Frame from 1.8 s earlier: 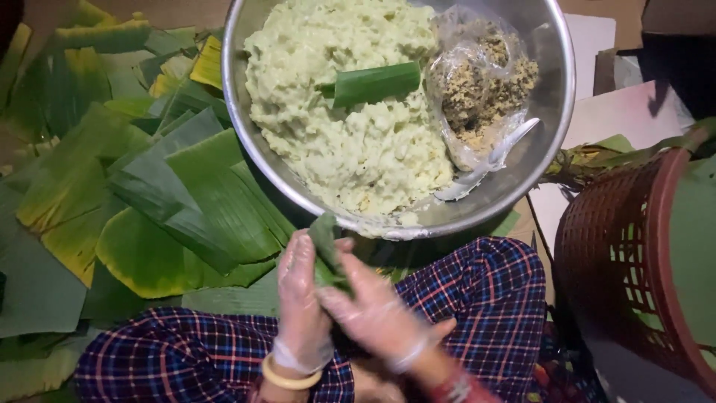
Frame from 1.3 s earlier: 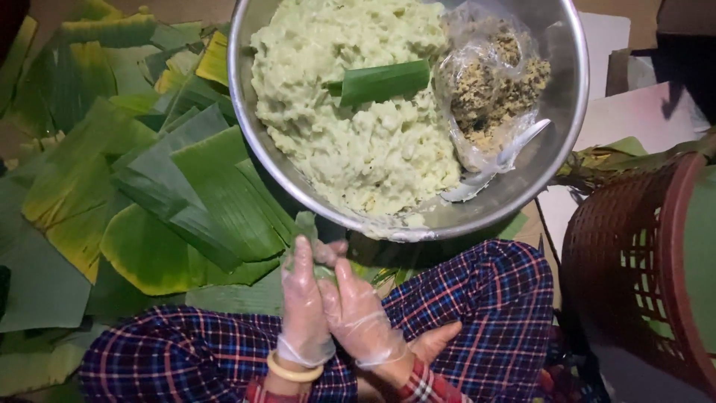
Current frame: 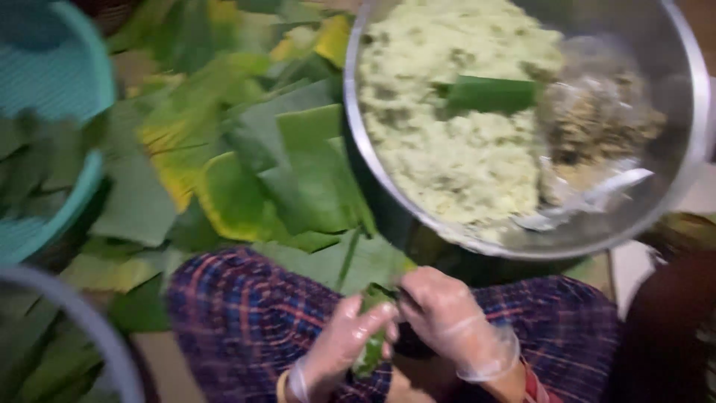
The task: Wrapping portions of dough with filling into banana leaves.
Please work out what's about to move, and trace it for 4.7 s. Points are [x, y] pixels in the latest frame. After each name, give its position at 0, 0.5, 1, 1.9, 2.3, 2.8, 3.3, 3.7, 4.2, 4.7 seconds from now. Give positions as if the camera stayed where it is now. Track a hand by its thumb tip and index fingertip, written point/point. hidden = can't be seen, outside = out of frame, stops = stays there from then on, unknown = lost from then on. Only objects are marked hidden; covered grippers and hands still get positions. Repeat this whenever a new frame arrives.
folded banana leaf packet: [374, 327] outside hidden hidden hidden hidden hidden hidden hidden hidden
portion of pale green dough: hidden hidden hidden [468, 173] [429, 167] [422, 170] [411, 159] [396, 154] [394, 160] [409, 163]
left hand: [388, 310]/[392, 315] [41, 401]/[71, 387] [276, 214]/[258, 158] [433, 140]/[480, 135] [433, 150]/[435, 129] [418, 150]/[426, 132] [411, 138]/[416, 118] [392, 134]/[401, 113] [384, 138]/[393, 119] [401, 140]/[409, 121]
right hand: [405, 303]/[400, 291] [460, 311]/[452, 258] [460, 206]/[470, 187] [467, 217]/[480, 125] [472, 261]/[476, 210] [453, 221]/[464, 199] [433, 281]/[426, 274] [382, 246]/[379, 241] unknown

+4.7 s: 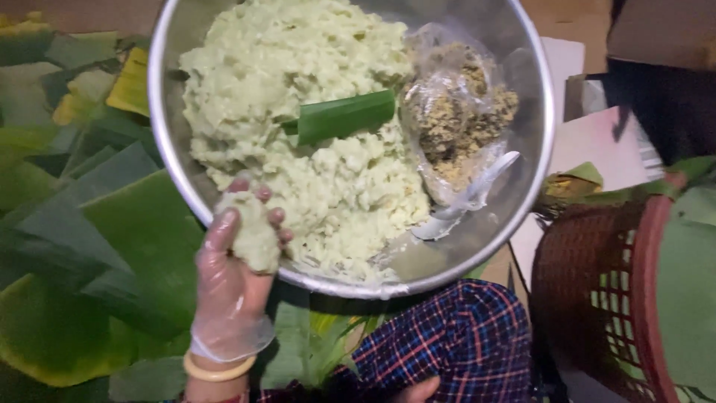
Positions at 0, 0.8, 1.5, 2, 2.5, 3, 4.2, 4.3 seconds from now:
portion of pale green dough: [253, 231] [264, 236] [268, 243] [273, 243] [265, 240] [282, 239] [303, 240] [286, 225]
narrow banana leaf strip: hidden hidden [373, 305] [364, 255] [358, 214] [349, 212] hidden hidden
left hand: [229, 213]/[240, 178] [257, 219]/[255, 188] [262, 224]/[263, 194] [270, 223]/[277, 194] [235, 213]/[254, 190] [274, 217]/[273, 186] [264, 216]/[311, 190] [253, 208]/[290, 178]
right hand: outside [358, 345]/[352, 333] [403, 327]/[398, 320] [414, 384]/[378, 364] [306, 262]/[306, 255] [348, 266]/[339, 271] [300, 284]/[311, 234] [289, 267]/[303, 226]

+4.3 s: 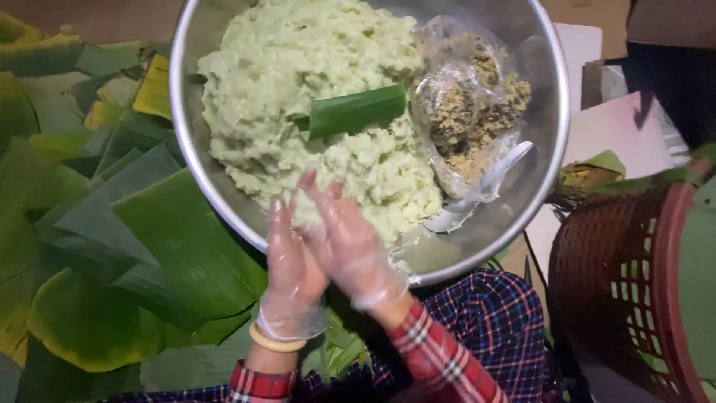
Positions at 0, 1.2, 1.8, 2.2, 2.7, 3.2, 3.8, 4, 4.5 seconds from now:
portion of pale green dough: [305, 213] [334, 233] [330, 229] [337, 227] [354, 227] [361, 229] [345, 232] [346, 227] [346, 220]
left hand: [274, 196]/[309, 167] [333, 226]/[332, 180] [312, 198]/[336, 169] [313, 208]/[338, 176] [356, 230]/[345, 192] [351, 218]/[354, 198] [345, 215]/[335, 196] [342, 211]/[335, 190] [336, 206]/[336, 176]
right hand: [308, 254]/[322, 214] [375, 257]/[382, 194] [331, 261]/[330, 224] [347, 243]/[343, 227] [393, 232]/[385, 215] [449, 144]/[461, 107] [433, 126]/[437, 101] [448, 126]/[443, 110] [379, 223]/[361, 203]

